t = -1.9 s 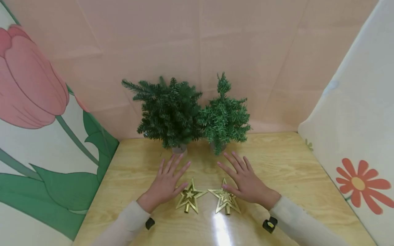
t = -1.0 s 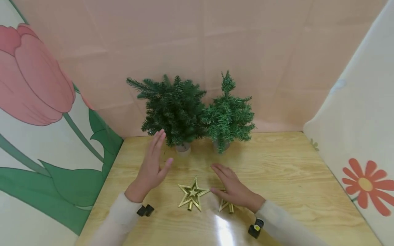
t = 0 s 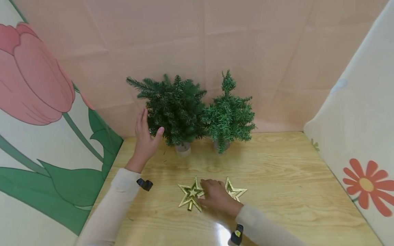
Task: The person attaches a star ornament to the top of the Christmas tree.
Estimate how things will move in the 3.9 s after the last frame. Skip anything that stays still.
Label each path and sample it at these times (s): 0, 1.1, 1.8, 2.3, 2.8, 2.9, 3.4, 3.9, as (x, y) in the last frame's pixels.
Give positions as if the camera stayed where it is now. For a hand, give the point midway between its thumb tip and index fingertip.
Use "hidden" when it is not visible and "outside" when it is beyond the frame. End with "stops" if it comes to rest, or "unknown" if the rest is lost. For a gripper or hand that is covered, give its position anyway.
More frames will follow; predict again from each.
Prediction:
gold star tree topper: (193, 193) (193, 193) (192, 196) (192, 200) (192, 199) (193, 199) (195, 191) (195, 184)
right hand: (206, 190) (206, 196) (206, 196) (205, 196) (207, 193) (207, 192) (210, 184) (210, 178)

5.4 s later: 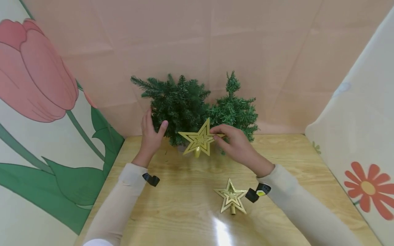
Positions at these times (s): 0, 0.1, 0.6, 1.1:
gold star tree topper: (201, 139) (200, 136) (198, 116) (197, 109)
right hand: (218, 135) (218, 131) (217, 111) (215, 103)

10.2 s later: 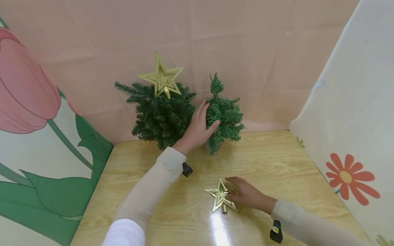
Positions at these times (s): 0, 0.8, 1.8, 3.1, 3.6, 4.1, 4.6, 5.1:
gold star tree topper: (222, 195) (222, 194) (221, 193) (224, 195) (227, 189) (230, 169) (229, 144) (228, 112)
right hand: (233, 188) (233, 194) (234, 195) (239, 192) (242, 184) (246, 163) (248, 139) (250, 109)

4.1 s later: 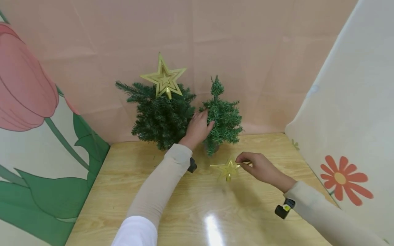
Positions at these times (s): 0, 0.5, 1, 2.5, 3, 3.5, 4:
gold star tree topper: (229, 169) (230, 145) (230, 113) (226, 65) (223, 65) stops
right hand: (245, 164) (248, 140) (251, 110) (246, 61) (244, 60) stops

